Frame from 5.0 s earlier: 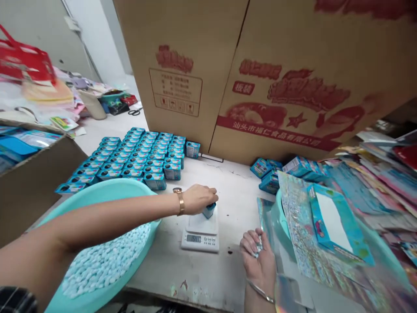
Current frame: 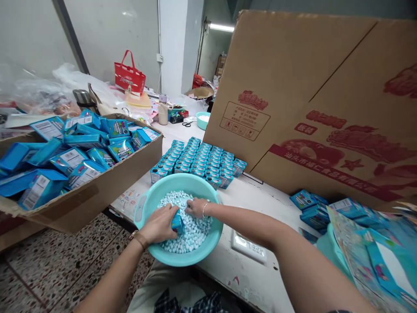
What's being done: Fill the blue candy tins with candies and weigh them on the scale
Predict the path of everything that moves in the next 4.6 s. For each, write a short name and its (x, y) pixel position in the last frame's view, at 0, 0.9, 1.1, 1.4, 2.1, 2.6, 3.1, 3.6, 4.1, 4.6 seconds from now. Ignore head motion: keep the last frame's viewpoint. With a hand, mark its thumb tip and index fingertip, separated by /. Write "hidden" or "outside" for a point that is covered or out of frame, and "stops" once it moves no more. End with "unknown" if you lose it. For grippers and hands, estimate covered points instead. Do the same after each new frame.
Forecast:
blue candy tin: (177, 226) (180, 209) (182, 209) (184, 208) (170, 215) (161, 209) (164, 204) (183, 215) (181, 216) (179, 214)
blue candy tin: (176, 217) (178, 197) (180, 198) (183, 197) (170, 202) (158, 196) (162, 192) (182, 202) (181, 204) (179, 202)
left hand: (173, 233)/(178, 215) (184, 209)/(178, 190) (187, 211)/(182, 191) (187, 214)/(184, 194) (175, 219)/(168, 197) (168, 210)/(154, 193) (172, 207)/(160, 190) (187, 218)/(180, 196) (183, 221)/(181, 198) (183, 218)/(180, 195)
right hand: (185, 212)/(188, 207) (195, 176)/(191, 178) (196, 178)/(192, 181) (194, 180)/(191, 184) (189, 203)/(191, 199) (150, 224)/(150, 219) (192, 198)/(189, 202) (202, 187)/(201, 186) (194, 186)/(194, 187) (202, 181)/(188, 189)

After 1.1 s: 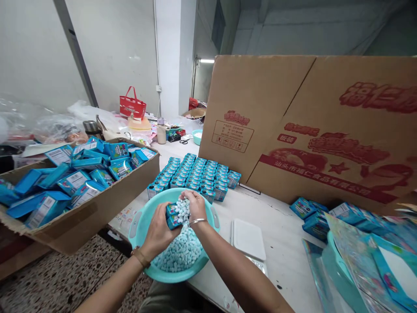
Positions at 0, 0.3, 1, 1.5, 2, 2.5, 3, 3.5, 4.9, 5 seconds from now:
blue candy tin: (174, 222) (177, 220) (163, 227) (153, 220) (156, 216) (175, 226) (173, 227) (171, 225) (154, 229) (155, 229)
blue candy tin: (173, 210) (176, 210) (163, 215) (152, 210) (155, 206) (174, 215) (174, 217) (172, 214) (161, 219) (161, 219)
left hand: (179, 223)/(174, 203) (180, 227)/(177, 206) (168, 232)/(161, 210) (161, 223)/(149, 207) (164, 220)/(154, 203) (180, 230)/(173, 209) (176, 234)/(174, 211) (175, 230)/(172, 208) (160, 240)/(160, 212) (161, 241)/(160, 211)
right hand: (185, 190)/(183, 193) (184, 192)/(182, 197) (182, 215)/(186, 212) (145, 239)/(146, 235) (184, 210)/(182, 214) (190, 198)/(190, 197) (184, 198)/(185, 199) (190, 192)/(178, 200) (163, 266)/(157, 256) (166, 268)/(163, 264)

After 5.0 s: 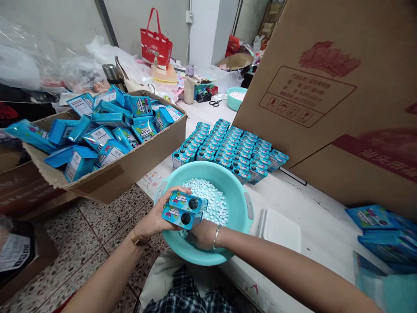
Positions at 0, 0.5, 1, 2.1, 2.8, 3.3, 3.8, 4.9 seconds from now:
blue candy tin: (180, 218) (185, 200) (195, 205) (282, 191) (279, 218) (273, 224) (294, 231) (294, 231)
blue candy tin: (187, 203) (187, 191) (198, 200) (369, 207) (338, 232) (338, 247) (311, 208) (209, 175)
left hand: (186, 229)/(186, 192) (190, 213)/(185, 183) (199, 216)/(199, 189) (325, 227)/(336, 184) (318, 243)/(316, 213) (309, 251)/(312, 227) (306, 208)/(295, 178) (210, 177)/(196, 156)
right hand: (187, 241)/(184, 235) (212, 206)/(210, 208) (234, 184)/(220, 186) (270, 230)/(280, 210) (206, 225)/(207, 219) unknown

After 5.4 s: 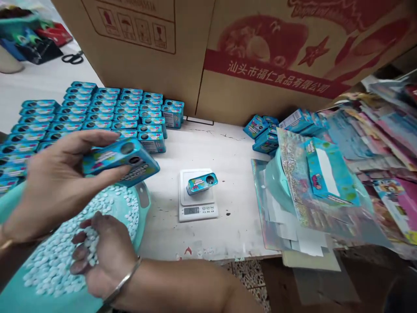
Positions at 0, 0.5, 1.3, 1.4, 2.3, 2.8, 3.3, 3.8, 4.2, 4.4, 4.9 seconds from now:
blue candy tin: (95, 202) (167, 181) (160, 192) stops
handful of pale blue candies: (145, 224) (237, 197) (224, 171) (227, 169) (266, 182) (256, 182) (250, 188) (249, 197) (230, 215) (232, 212) (254, 216)

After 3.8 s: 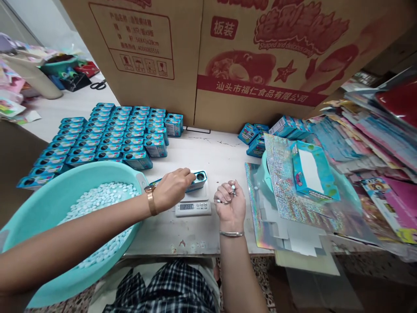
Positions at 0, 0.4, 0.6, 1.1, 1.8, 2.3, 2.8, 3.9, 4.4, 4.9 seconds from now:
blue candy tin: (197, 180) (195, 180) (195, 180) (195, 180) (195, 180) (195, 180) (198, 181) (179, 142) (178, 135) (171, 130)
handful of pale blue candies: (231, 190) (216, 206) (217, 203) (238, 207) (211, 222) (225, 214) (232, 214) hidden hidden (227, 214)
left hand: (186, 180)/(191, 182) (211, 200)/(215, 202) (214, 193)/(219, 194) (191, 196)/(194, 194) (194, 232)/(197, 232) (188, 178)/(185, 180) (199, 173)/(198, 177) (173, 143)/(181, 139) (178, 135)/(177, 131) (170, 140)/(168, 125)
right hand: (233, 181)/(234, 186) (214, 191)/(217, 194) (215, 191)/(218, 193) (237, 198)/(241, 202) (215, 206)/(216, 211) (227, 201)/(229, 205) (235, 202)/(236, 206) unknown

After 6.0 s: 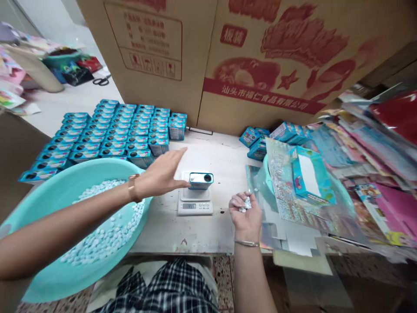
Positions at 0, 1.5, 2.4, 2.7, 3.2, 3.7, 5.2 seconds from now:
blue candy tin: (201, 180) (203, 177) (202, 178) (202, 178) (202, 178) (202, 178) (178, 144)
handful of pale blue candies: (246, 203) (224, 168) (241, 204) (232, 201) (238, 209) (244, 218) hidden
left hand: (189, 185)/(187, 151) (209, 186)/(211, 174) (183, 177)/(186, 160) (199, 207)/(204, 204) (208, 202)/(205, 204) (211, 174)/(214, 158) (172, 147)/(183, 143)
right hand: (250, 192)/(250, 197) (231, 156)/(225, 164) (242, 193)/(241, 198) (233, 192)/(231, 196) (240, 199)/(239, 204) (246, 209)/(247, 214) (250, 193)/(253, 191)

